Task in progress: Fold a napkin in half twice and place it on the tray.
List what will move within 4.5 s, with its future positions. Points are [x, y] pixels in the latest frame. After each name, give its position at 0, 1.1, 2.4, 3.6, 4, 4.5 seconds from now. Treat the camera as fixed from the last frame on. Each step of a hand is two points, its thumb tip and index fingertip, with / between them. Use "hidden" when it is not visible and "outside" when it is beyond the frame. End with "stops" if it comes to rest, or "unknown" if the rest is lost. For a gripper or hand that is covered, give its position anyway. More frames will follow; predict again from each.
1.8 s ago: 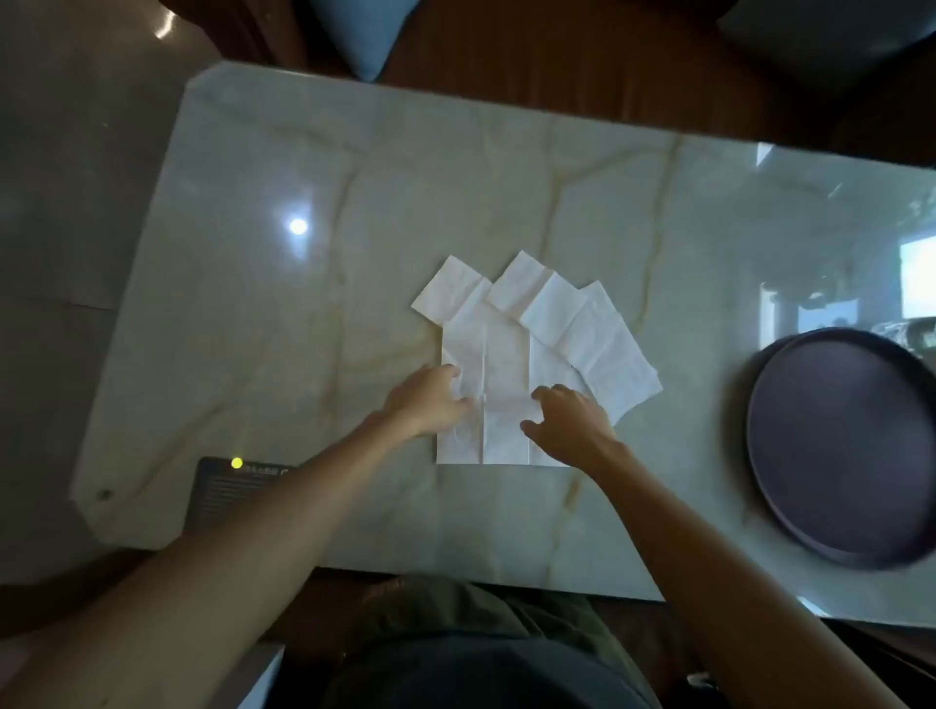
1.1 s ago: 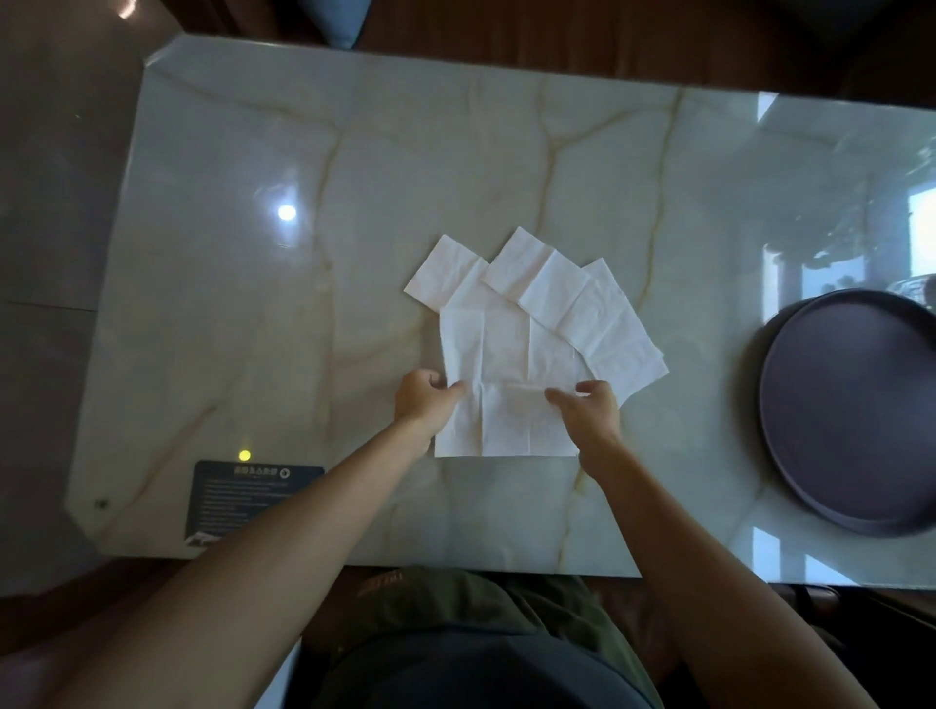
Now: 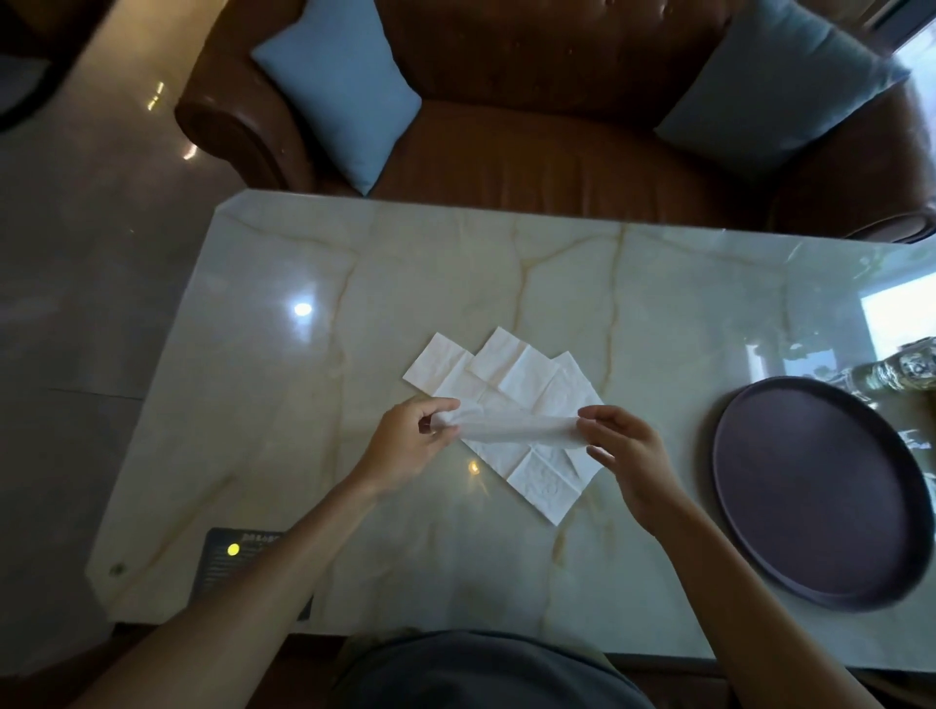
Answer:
white paper napkin: [509, 427] [525, 462] [542, 398] [511, 381] [510, 396] [535, 402]
left hand: [458, 428]/[456, 401] [472, 424]/[473, 430] [459, 360]/[471, 321] [486, 340]/[483, 345] [505, 355]/[503, 362] [482, 374]/[485, 385]
right hand: [580, 427]/[578, 418] [576, 433]/[573, 419] [624, 384]/[619, 380] [511, 357]/[517, 364] [518, 357]/[527, 370] [597, 377]/[595, 385]

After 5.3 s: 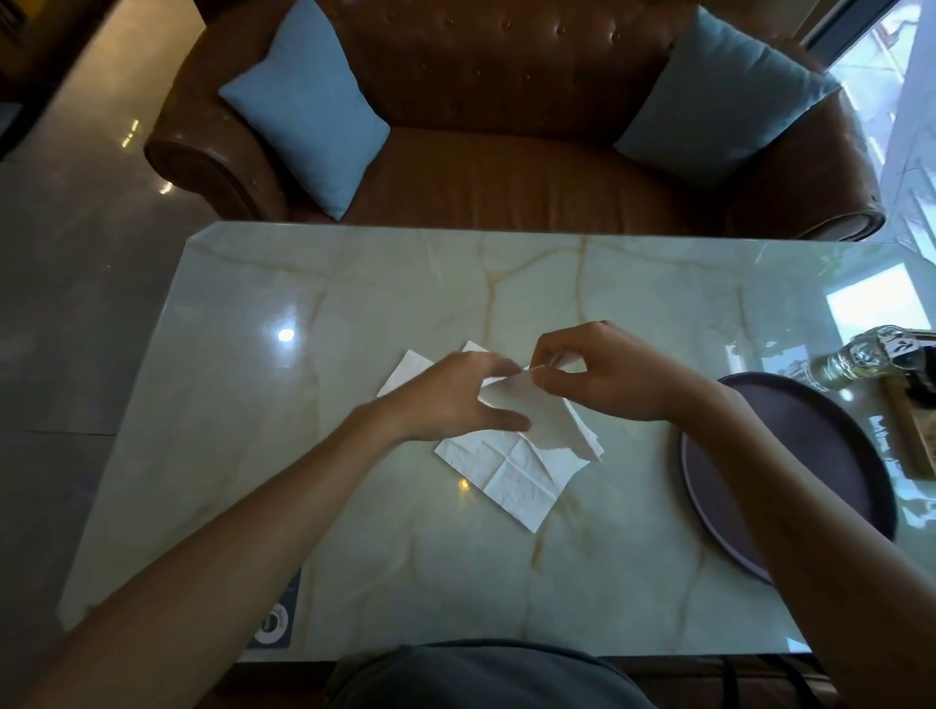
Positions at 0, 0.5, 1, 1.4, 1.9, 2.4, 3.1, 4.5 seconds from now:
white paper napkin: [538, 406] [527, 377] [520, 404] [518, 393] [514, 394] [495, 382] [496, 384] [623, 454]
left hand: [528, 422]/[527, 382] [514, 368]/[520, 378] [477, 379]/[508, 372] [476, 363]/[501, 352] [495, 362]/[500, 367] [483, 361]/[482, 334] [480, 404]/[488, 375] [613, 431]/[615, 435]
right hand: [538, 368]/[537, 381] [554, 378]/[552, 384] [568, 381]/[560, 379] [539, 376]/[533, 375] [522, 356]/[526, 373] [522, 370]/[514, 358] [510, 409]/[509, 375] [643, 457]/[628, 451]

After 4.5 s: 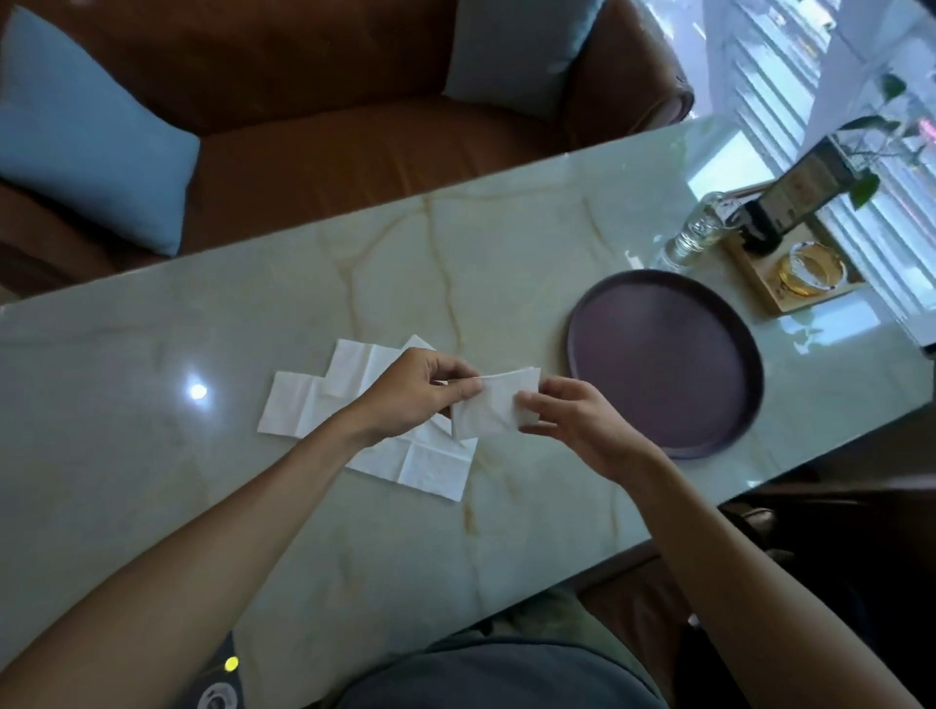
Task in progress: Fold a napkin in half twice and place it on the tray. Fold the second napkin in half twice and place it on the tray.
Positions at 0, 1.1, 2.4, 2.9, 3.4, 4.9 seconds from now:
white paper napkin: [494, 402] [668, 378] stops
white paper napkin: [366, 370] [366, 370] [366, 370] [394, 372] [376, 353] [415, 385]
left hand: [481, 383]/[486, 386] [643, 371]/[638, 365] [367, 393]/[368, 403] [376, 383]/[371, 389] [364, 335]/[364, 341] [385, 383]/[393, 380]
right hand: [519, 397]/[508, 395] [696, 382]/[702, 389] [402, 404]/[408, 375] [403, 418]/[412, 387] [366, 389]/[380, 356] [427, 373]/[424, 370]

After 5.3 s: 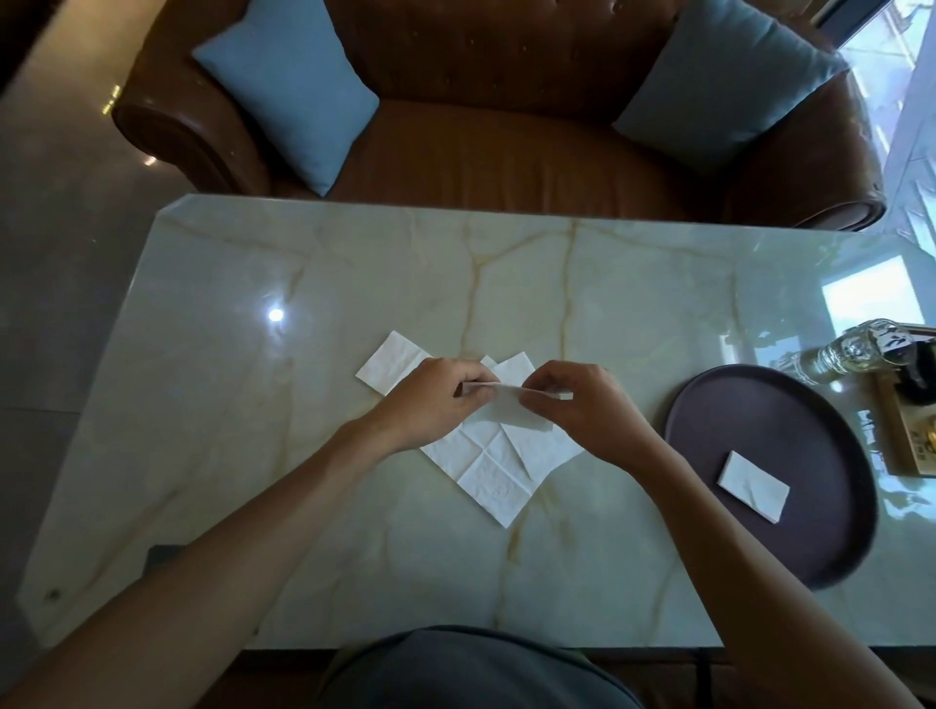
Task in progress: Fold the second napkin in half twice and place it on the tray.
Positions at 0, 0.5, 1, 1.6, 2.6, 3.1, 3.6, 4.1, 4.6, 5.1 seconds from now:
white paper napkin: [513, 405] [501, 393] [500, 380] [502, 411] [513, 389] [521, 414] [527, 412] [531, 405] [558, 406] [661, 450]
left hand: [494, 384]/[500, 388] [484, 368]/[498, 377] [466, 351]/[472, 355] [498, 397]/[507, 394] [491, 376]/[504, 387] [514, 373]/[514, 378] [524, 397]/[520, 409] [512, 398]/[516, 405] [522, 410]/[524, 413] [649, 442]/[646, 441]
right hand: [524, 395]/[525, 401] [575, 374]/[568, 381] [536, 395]/[529, 394] [531, 408]/[529, 393] [541, 376]/[527, 390] [545, 378]/[542, 402] [556, 384]/[548, 408] [552, 371]/[551, 388] [579, 374]/[575, 389] [700, 419]/[690, 435]

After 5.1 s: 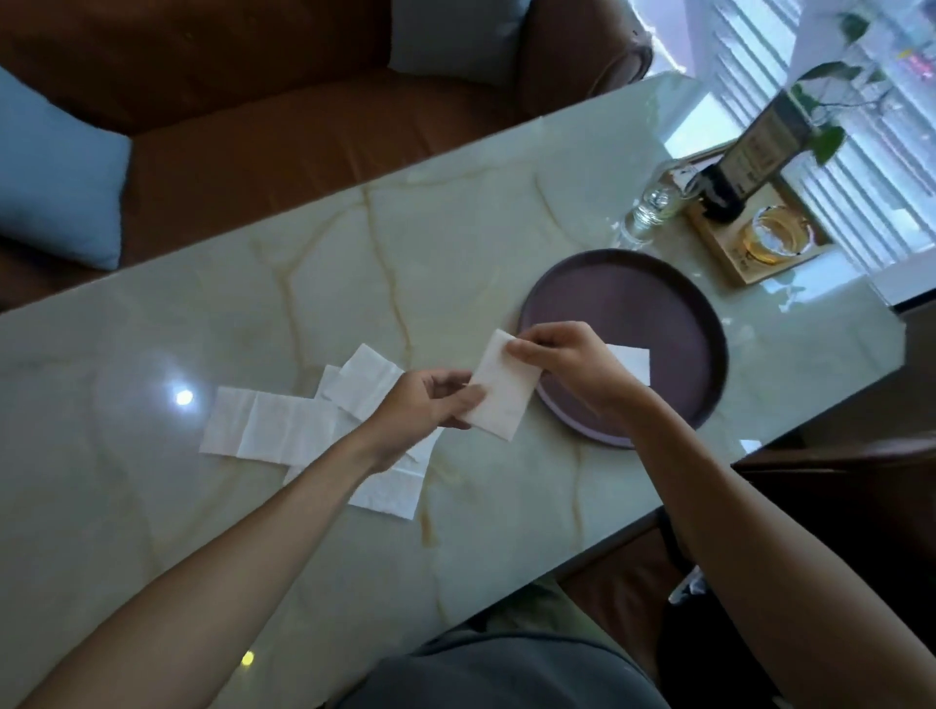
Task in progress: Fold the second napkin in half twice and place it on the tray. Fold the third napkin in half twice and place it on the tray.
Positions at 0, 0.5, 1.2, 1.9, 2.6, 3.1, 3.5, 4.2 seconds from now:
white paper napkin: [502, 384] [643, 364] [631, 363] stops
white paper napkin: [371, 383] [371, 383] [371, 383] [371, 383] [371, 383] [396, 400] [401, 408] [375, 389]
left hand: [478, 386]/[483, 384] [614, 371]/[612, 369] [606, 350]/[602, 348] [603, 360]/[594, 354] [426, 367]/[415, 369] [367, 405]/[355, 417] [377, 400]/[367, 406] [341, 389]/[344, 380]
right hand: [509, 344]/[510, 362] [666, 349]/[661, 356] [661, 364]/[655, 369] [663, 363]/[660, 368] [487, 356]/[494, 347] [398, 385]/[411, 363] [400, 391]/[409, 384] [391, 367]/[388, 349]

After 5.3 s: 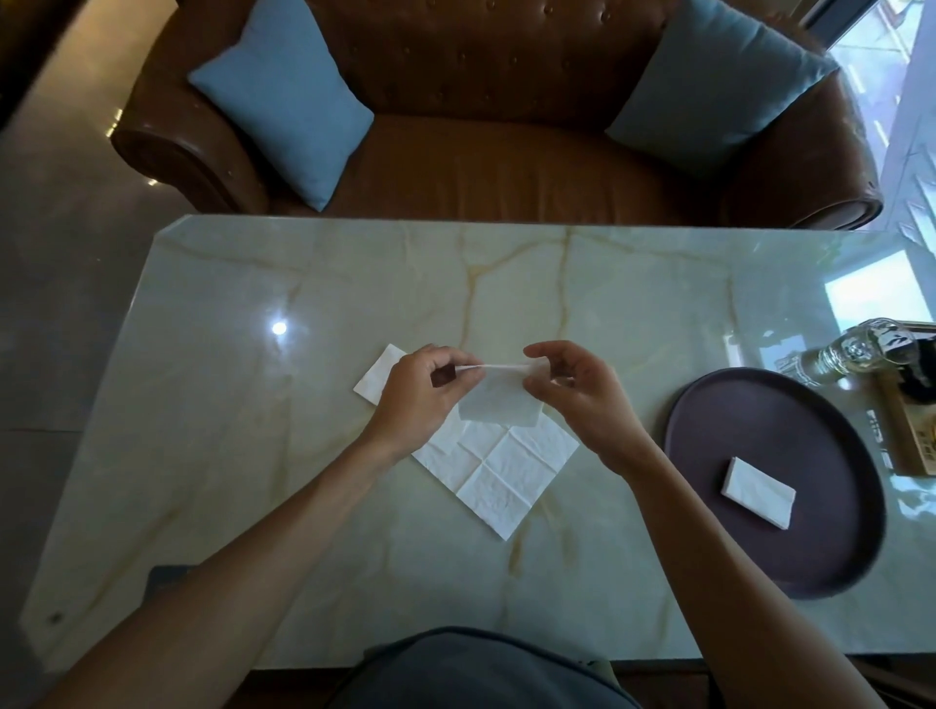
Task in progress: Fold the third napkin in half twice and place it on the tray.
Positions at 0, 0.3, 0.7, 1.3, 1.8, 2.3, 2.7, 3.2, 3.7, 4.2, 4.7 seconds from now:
white paper napkin: [502, 393] [498, 392] [505, 422] [514, 426] [524, 412] [518, 404] [514, 413] [496, 392] [498, 400] [496, 405] [507, 419]
left hand: [481, 371]/[483, 369] [476, 377]/[476, 374] [493, 380]/[501, 377] [491, 383]/[502, 388] [503, 395]/[506, 382] [499, 382]/[505, 381] [499, 365]/[512, 375] [470, 346]/[481, 363] [476, 387]/[472, 383] [473, 366]/[501, 386] [512, 406]/[520, 408]
right hand: [530, 378]/[525, 357] [522, 375]/[523, 373] [511, 379]/[510, 388] [523, 378]/[521, 389] [532, 369]/[532, 374] [529, 359]/[535, 373] [523, 364]/[522, 374] [549, 379]/[523, 395] [533, 395]/[527, 391] [528, 385]/[543, 377] [526, 392]/[534, 397]

